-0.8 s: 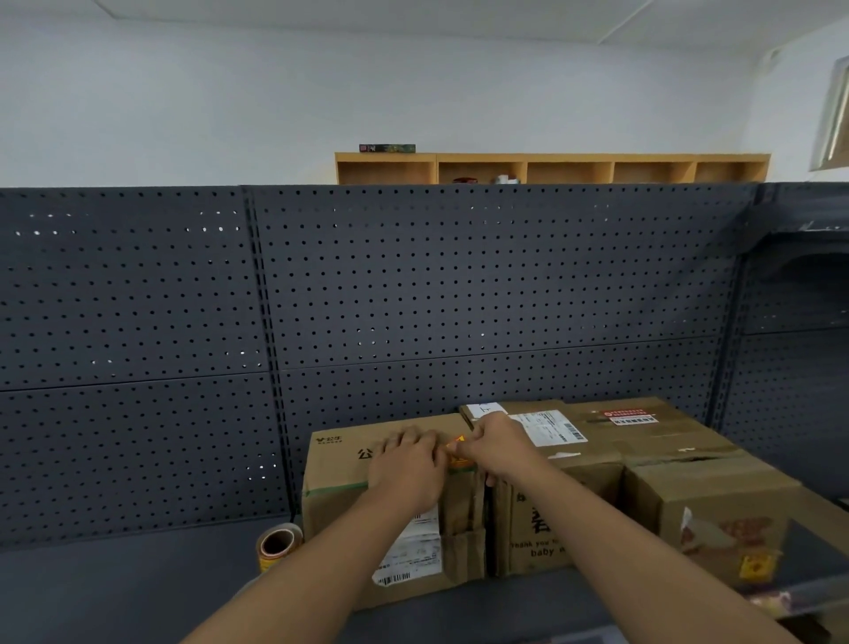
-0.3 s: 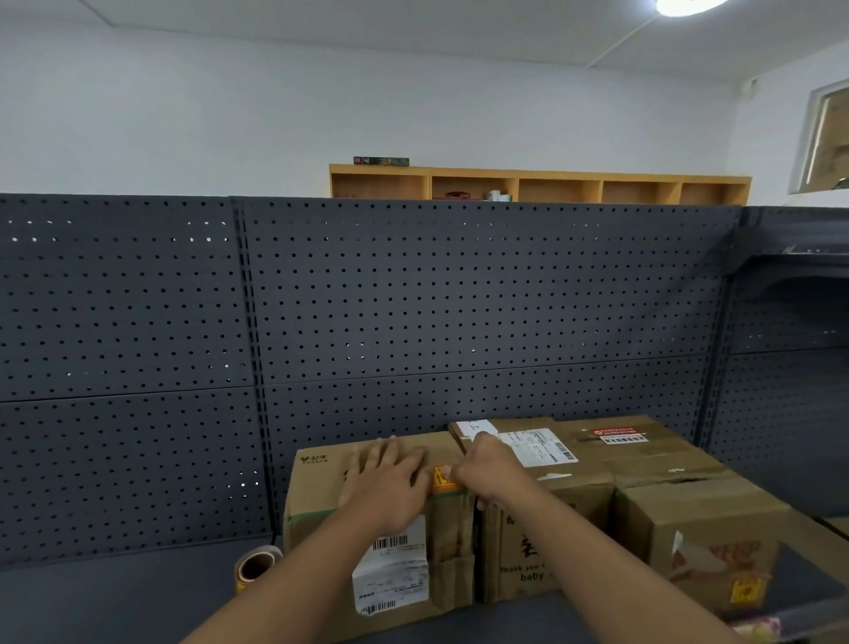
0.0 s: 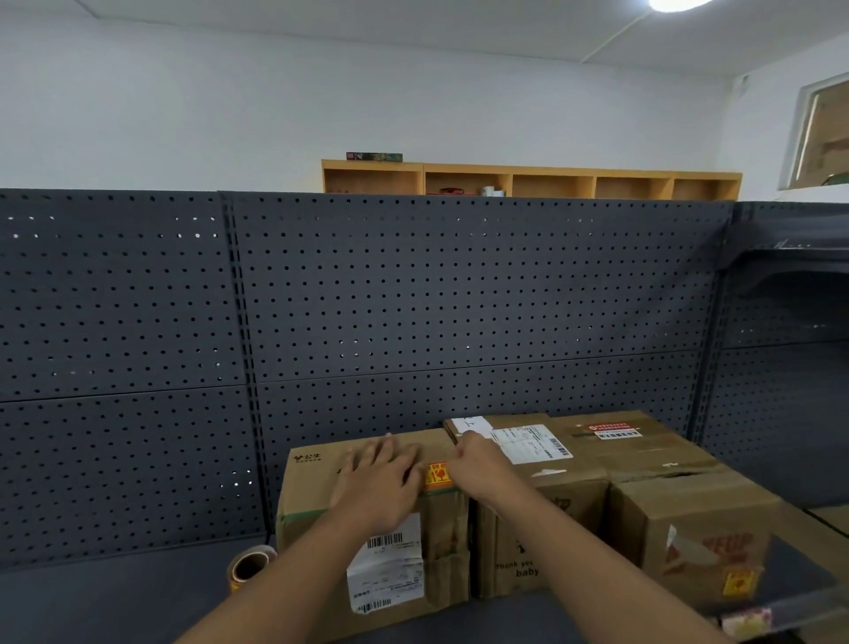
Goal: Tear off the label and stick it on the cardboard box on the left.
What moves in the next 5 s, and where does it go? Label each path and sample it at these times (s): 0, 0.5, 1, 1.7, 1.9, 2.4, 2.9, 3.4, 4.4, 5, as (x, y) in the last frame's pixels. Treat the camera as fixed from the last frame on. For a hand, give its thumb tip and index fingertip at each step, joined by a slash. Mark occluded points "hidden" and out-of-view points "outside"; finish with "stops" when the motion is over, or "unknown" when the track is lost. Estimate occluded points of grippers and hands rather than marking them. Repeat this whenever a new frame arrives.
left hand: (420, 462)/(417, 437) (418, 461)/(417, 438) (415, 456)/(414, 436) (424, 458)/(422, 438) (422, 456)/(421, 436) (425, 467)/(417, 441) (425, 465)/(420, 441) (420, 463)/(420, 438) (323, 454)/(286, 441) (314, 458)/(304, 483)
right hand: (454, 461)/(454, 458) (452, 464)/(454, 446) (447, 455)/(457, 447) (459, 464)/(462, 431) (464, 466)/(456, 425) (452, 464)/(455, 471) (452, 470)/(455, 480) (457, 472)/(457, 472) (459, 438)/(466, 461) (431, 455)/(442, 460)

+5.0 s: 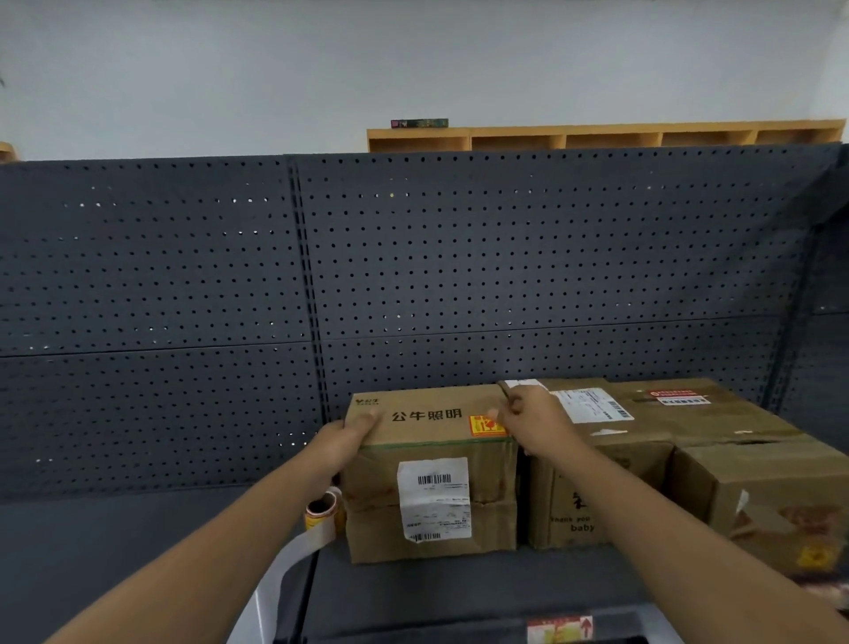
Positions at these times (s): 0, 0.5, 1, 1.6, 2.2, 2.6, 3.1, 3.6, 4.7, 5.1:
yellow and red sticker label: (487, 425) (490, 468) (491, 529) (490, 575) (491, 570) (492, 565) (482, 570) (483, 564) (472, 536) (489, 492)
cardboard box printed 公牛照明: (430, 471) (427, 453) (427, 487) (428, 505) (428, 505) (429, 502) (418, 505) (422, 503) (403, 473) (414, 429)
left hand: (377, 409)/(367, 432) (374, 437)/(366, 427) (376, 513)/(353, 462) (376, 562)/(343, 495) (342, 464)/(324, 451) (355, 454)/(339, 454) (360, 471)/(340, 463) (363, 459)/(355, 454) (333, 429)/(341, 423) (338, 378)/(345, 381)
right hand: (488, 410)/(499, 415) (498, 443)/(507, 412) (503, 499)/(518, 453) (516, 548)/(526, 530) (532, 477)/(533, 460) (512, 455)/(503, 466) (492, 456)/(499, 465) (485, 450)/(485, 452) (472, 411)/(469, 413) (488, 364)/(487, 375)

